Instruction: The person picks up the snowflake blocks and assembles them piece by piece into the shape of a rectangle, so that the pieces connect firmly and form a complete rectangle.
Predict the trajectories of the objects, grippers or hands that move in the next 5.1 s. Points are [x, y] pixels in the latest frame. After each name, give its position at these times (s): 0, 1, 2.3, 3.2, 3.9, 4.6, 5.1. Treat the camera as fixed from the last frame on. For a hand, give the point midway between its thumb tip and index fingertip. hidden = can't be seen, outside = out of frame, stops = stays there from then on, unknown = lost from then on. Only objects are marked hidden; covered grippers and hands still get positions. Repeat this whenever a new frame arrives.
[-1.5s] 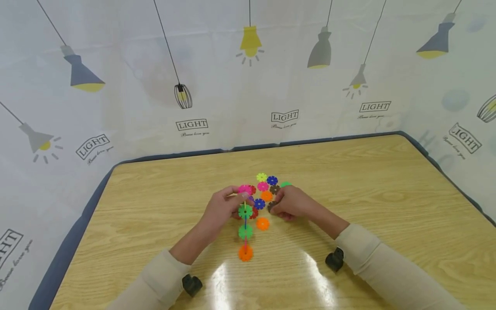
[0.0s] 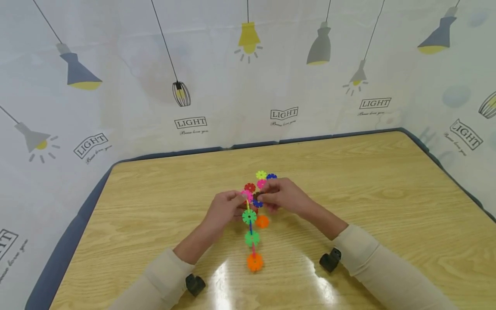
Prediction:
multicolored snowflake block chain: [251, 227] [245, 229] [249, 228] [247, 231] [244, 235] [242, 234] [237, 234]
orange snowflake block: [262, 221] [262, 221] [266, 208] [264, 200] [263, 202] [258, 198] [255, 201]
right hand: [260, 196] [262, 204] [268, 207] [267, 202] [267, 202] [267, 197] [284, 183]

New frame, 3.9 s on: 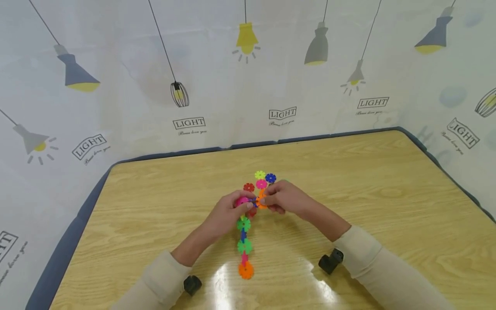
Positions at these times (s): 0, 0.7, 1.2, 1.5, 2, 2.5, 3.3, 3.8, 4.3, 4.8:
orange snowflake block: [262, 201] [257, 198] [253, 201] stops
green snowflake block: [284, 184] [284, 184] [284, 184] [285, 184] [288, 186] [284, 190] [267, 195] [264, 196] stops
right hand: [265, 201] [265, 197] [283, 183] [283, 181] [285, 187] [283, 192] [268, 197] [265, 199] stops

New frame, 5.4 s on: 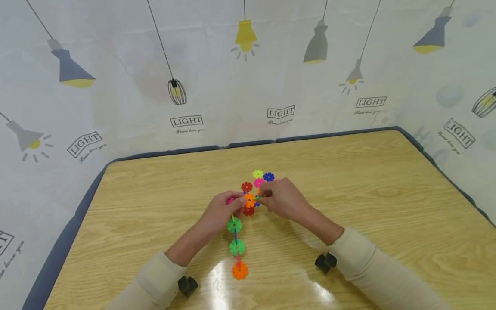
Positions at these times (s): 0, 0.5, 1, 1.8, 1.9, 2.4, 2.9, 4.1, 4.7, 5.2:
multicolored snowflake block chain: [236, 237] [235, 239] [238, 236] [253, 236] [255, 236] [256, 238] [255, 238] [255, 238] [257, 239] [261, 241]
orange snowflake block: [250, 201] [244, 200] [232, 198] [229, 205] [229, 207] [230, 211] [233, 210] [234, 211] [235, 212] [235, 217]
green snowflake block: [258, 198] [253, 195] [239, 191] [230, 194] [229, 198] [228, 200] [230, 200] [233, 201] [233, 201] [232, 206]
brown snowflake block: [272, 186] [272, 186] [272, 186] [272, 187] [272, 188] [261, 186] [247, 186] [234, 192] [235, 192] [232, 197]
left hand: [247, 196] [243, 198] [233, 198] [231, 206] [231, 206] [229, 209] [231, 208] [232, 208] [234, 210] [233, 212]
right hand: [259, 200] [265, 192] [273, 185] [273, 188] [274, 189] [261, 187] [247, 186] [235, 189] [250, 185] [258, 192]

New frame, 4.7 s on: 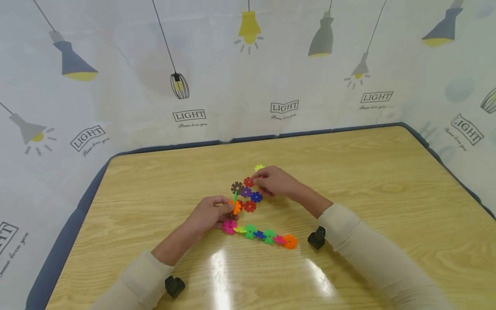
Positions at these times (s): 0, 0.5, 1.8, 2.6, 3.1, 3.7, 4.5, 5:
multicolored snowflake block chain: [260, 234] [263, 237] [269, 238] [278, 233] stops
brown snowflake block: [233, 217] [234, 223] [239, 227] [245, 228] [246, 229] [249, 232] [246, 234] [245, 235]
orange snowflake block: [237, 208] [237, 212] [239, 216] [243, 217] [243, 217] [245, 220] [242, 222] [241, 224]
green snowflake block: [236, 196] [235, 202] [239, 203] [240, 206] [241, 205] [242, 208] [238, 211] [237, 212]
brown snowflake block: [237, 188] [235, 192] [238, 195] [239, 197] [240, 197] [240, 201] [236, 203] [236, 204]
orange snowflake block: [264, 189] [264, 189] [266, 192] [256, 191] [252, 195] [250, 198] [246, 201] [245, 202]
right hand: [252, 181] [261, 188] [266, 191] [258, 192] [255, 196] [254, 199] [259, 190] [257, 191]

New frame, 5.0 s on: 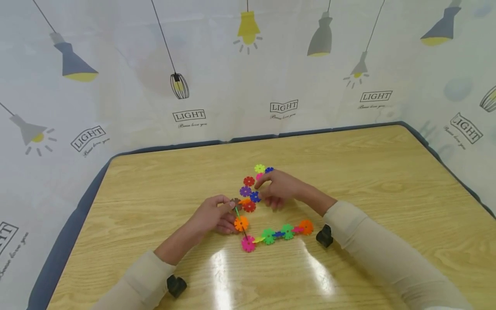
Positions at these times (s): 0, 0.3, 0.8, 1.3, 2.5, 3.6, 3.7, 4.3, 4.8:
multicolored snowflake block chain: [278, 234] [278, 235] [279, 235] [279, 234] [283, 234] [258, 243] stops
brown snowflake block: [245, 234] [245, 235] [246, 235] [246, 234] [249, 233] [225, 239] stops
orange snowflake block: [241, 224] [242, 225] [242, 224] [242, 224] [246, 222] [223, 228] stops
green snowflake block: [237, 212] [238, 213] [239, 212] [238, 212] [241, 211] [220, 216] stops
brown snowflake block: [236, 203] [236, 204] [237, 204] [237, 203] [238, 202] [219, 206] stops
orange snowflake block: [245, 201] [245, 202] [246, 202] [247, 202] [246, 199] [227, 206] stops
blue snowflake block: [255, 196] [255, 197] [261, 193] [260, 196] [255, 196] [237, 203] stops
red snowflake block: [249, 207] [249, 207] [249, 207] [249, 207] [249, 207] [249, 207] [249, 207] [251, 207] [259, 198]
left hand: [237, 204] [238, 204] [238, 204] [237, 204] [239, 202] [221, 207] [220, 208] [220, 206] [224, 203]
right hand: [257, 191] [256, 196] [262, 195] [262, 196] [257, 196] [254, 197] [252, 199] [253, 205] [259, 201]

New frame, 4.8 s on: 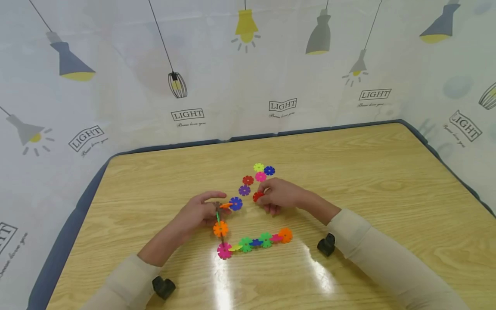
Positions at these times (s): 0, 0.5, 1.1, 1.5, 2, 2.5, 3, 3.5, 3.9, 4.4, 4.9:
green snowflake block: [218, 217] [216, 219] [218, 221] [220, 222] [219, 222] [209, 222] [207, 224] [210, 225] [216, 225] [220, 221] [222, 219]
orange snowflake block: [226, 206] [227, 207] [228, 206] [228, 207] [228, 206] [216, 209] [215, 210] hidden hidden hidden hidden
blue snowflake block: [236, 203] [236, 206] [235, 205] [237, 205] [236, 205] [225, 207] [224, 209] [226, 209] [233, 207] [237, 203] [238, 201]
red snowflake block: [257, 197] [254, 197] [248, 202] [248, 202] [247, 202] [234, 205] [234, 206] [237, 206] [242, 204] [247, 200] [248, 199]
red snowflake block: hidden hidden hidden hidden hidden [236, 203] [236, 203] [238, 205] [249, 202] [260, 194] [258, 196]
left hand: [223, 202] [233, 201] [234, 199] [235, 199] [234, 200] [224, 201] [223, 201] [229, 201] [236, 200] [239, 197] [241, 194]
right hand: [258, 200] [255, 200] [253, 204] [251, 204] [248, 204] [253, 199] [240, 198] [238, 203] [251, 201] [261, 195] [259, 197]

